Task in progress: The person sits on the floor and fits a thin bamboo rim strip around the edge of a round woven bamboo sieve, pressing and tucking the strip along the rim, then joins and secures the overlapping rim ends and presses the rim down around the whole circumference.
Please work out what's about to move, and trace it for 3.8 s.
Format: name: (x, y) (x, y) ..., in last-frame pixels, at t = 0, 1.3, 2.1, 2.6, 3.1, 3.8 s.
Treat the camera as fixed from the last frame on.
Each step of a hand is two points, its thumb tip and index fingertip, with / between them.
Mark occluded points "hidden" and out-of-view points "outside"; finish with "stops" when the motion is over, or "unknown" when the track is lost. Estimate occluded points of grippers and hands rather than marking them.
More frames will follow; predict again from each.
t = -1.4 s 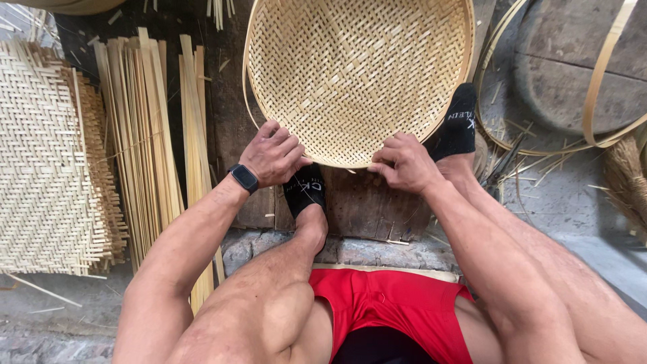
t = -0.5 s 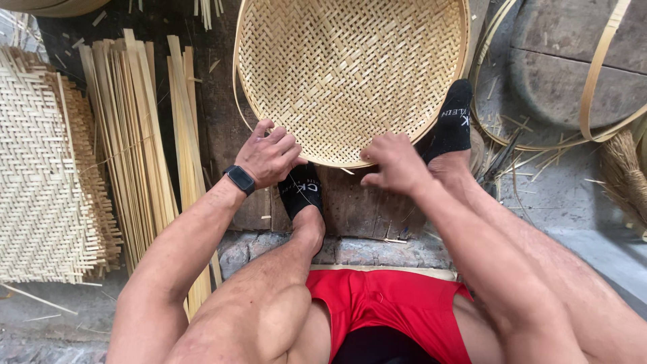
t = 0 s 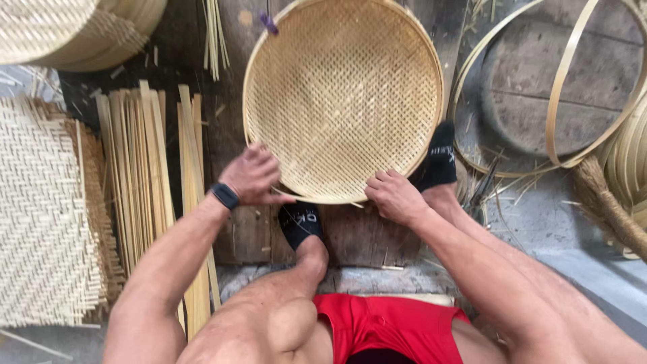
round woven bamboo sieve: (344, 99) (341, 113) (340, 115) (343, 108) (345, 107) (340, 106)
right hand: (376, 205)/(375, 199) (327, 25)/(345, 4) (388, 42)/(414, 49) (304, 21)/outside (290, 4)/(307, 12) (342, 0)/outside

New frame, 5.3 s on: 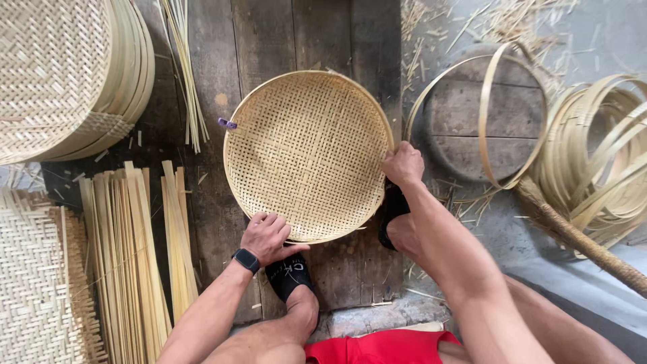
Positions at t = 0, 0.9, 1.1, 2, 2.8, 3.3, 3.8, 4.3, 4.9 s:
thin bamboo rim strip: (315, 241) (317, 239) (316, 239) (310, 237) (316, 230) (316, 235) (303, 238) (300, 240) (293, 240)
left hand: (308, 246)/(283, 233) (307, 243)/(287, 239) (305, 241)/(286, 240) (292, 240)/(275, 227) (293, 233)/(274, 221) (289, 235)/(276, 226) (290, 236)/(275, 231) (289, 239)/(274, 234) (293, 240)/(284, 235)
right hand: (384, 148)/(395, 148) (335, 238)/(336, 231) (335, 238)/(336, 232) (343, 233)/(346, 231) (224, 125)/(228, 121) (279, 174)/(289, 167) (318, 241)/(317, 235) (313, 244)/(316, 230) (299, 246)/(304, 239)

